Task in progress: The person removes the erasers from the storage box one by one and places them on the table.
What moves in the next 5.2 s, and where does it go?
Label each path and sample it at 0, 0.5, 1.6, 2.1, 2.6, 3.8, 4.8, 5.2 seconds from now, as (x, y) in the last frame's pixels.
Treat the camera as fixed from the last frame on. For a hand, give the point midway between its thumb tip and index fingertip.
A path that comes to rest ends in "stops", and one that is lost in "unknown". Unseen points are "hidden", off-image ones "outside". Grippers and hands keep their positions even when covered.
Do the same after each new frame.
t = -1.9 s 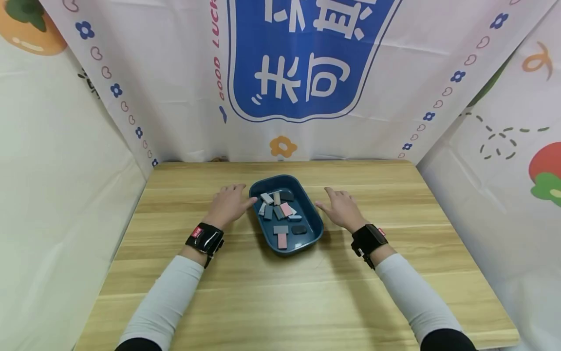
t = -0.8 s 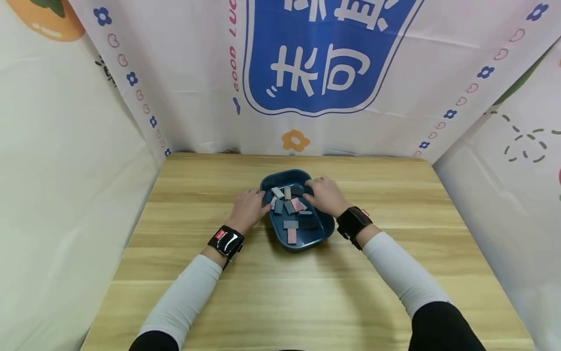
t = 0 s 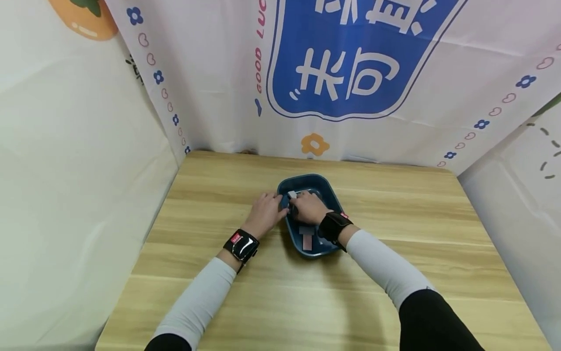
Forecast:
blue eraser: (330, 202) (352, 196) (374, 224) stops
white printed eraser: (292, 208) (292, 208) (292, 208) (292, 208) (292, 208) (292, 208) (334, 189) (352, 181)
right hand: (284, 209) (339, 197) (334, 189) (282, 197) (281, 198) (365, 191) (282, 204) (338, 182)

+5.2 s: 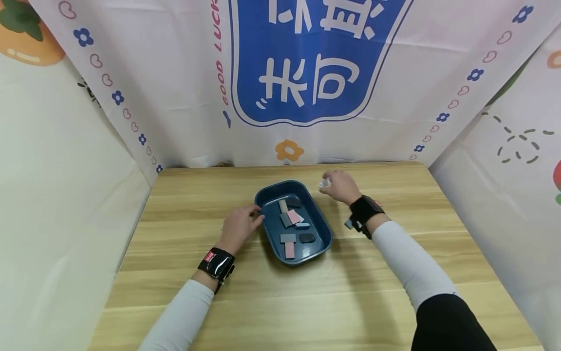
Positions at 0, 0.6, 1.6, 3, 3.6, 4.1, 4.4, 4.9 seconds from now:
white printed eraser: (325, 183) (349, 206) stops
beige eraser: (283, 206) (283, 206) (281, 208) hidden (337, 210) stops
right hand: (313, 185) (339, 204) (271, 199) (328, 202) (311, 191) (271, 199) stops

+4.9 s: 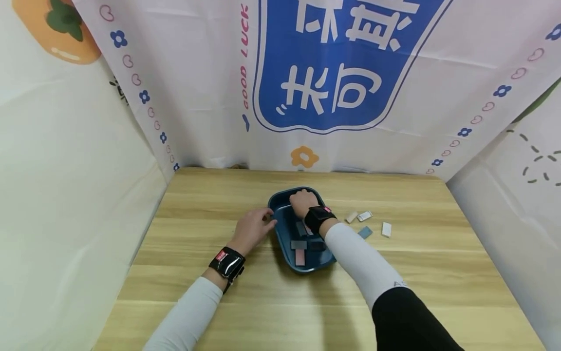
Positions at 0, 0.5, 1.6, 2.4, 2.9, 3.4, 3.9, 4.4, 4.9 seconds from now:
gray-green eraser: (301, 229) (301, 229) (301, 229) (301, 229) (301, 229) (301, 229) (301, 229) (301, 229) (320, 223)
right hand: (286, 205) (357, 197) (314, 191) (296, 220) (323, 200) (395, 226) (393, 226) (346, 193) (287, 225)

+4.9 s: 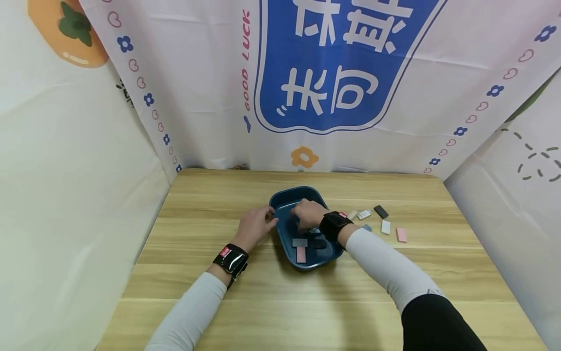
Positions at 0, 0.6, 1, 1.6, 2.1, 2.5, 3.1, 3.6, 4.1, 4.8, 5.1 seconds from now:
gray-green eraser: (320, 221) (341, 213) (359, 207) (375, 228) (388, 245) stops
white eraser: (312, 222) (312, 222) (312, 222) (312, 222) (312, 222) (320, 218) (333, 212) (343, 207) (347, 224) (350, 230) hidden
right hand: (288, 223) (287, 223) (347, 211) (373, 245) (330, 200) (294, 217) (294, 216) (333, 208) (338, 224) (340, 221) (335, 223)

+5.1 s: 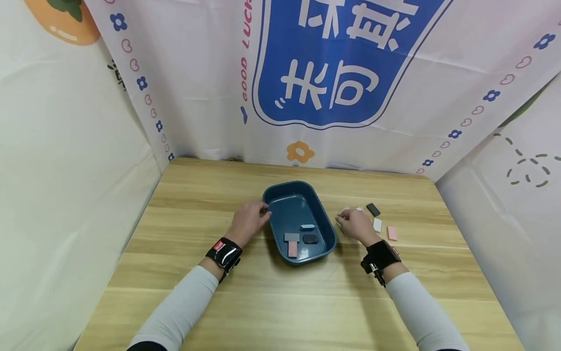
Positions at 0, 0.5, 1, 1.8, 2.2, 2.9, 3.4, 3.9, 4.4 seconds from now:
light blue eraser: (308, 227) (308, 227) (308, 227) (292, 209) (284, 199) (237, 221) stops
left hand: (262, 212) (271, 209) (305, 222) (301, 227) (279, 201) (233, 221) (239, 201) (289, 213) (290, 234)
right hand: (329, 220) (323, 226) (324, 228) stops

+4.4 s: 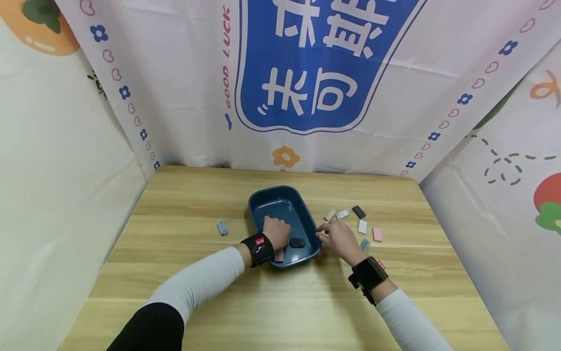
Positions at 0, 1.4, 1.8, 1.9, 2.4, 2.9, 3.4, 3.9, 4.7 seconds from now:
black oval eraser: (296, 243) (296, 243) (296, 243) (296, 243) (282, 227) (267, 210) (252, 193) (241, 215) hidden
left hand: (276, 238) (199, 231) (228, 215) (252, 214) (298, 244) (293, 239) (247, 197) (233, 219) (261, 208)

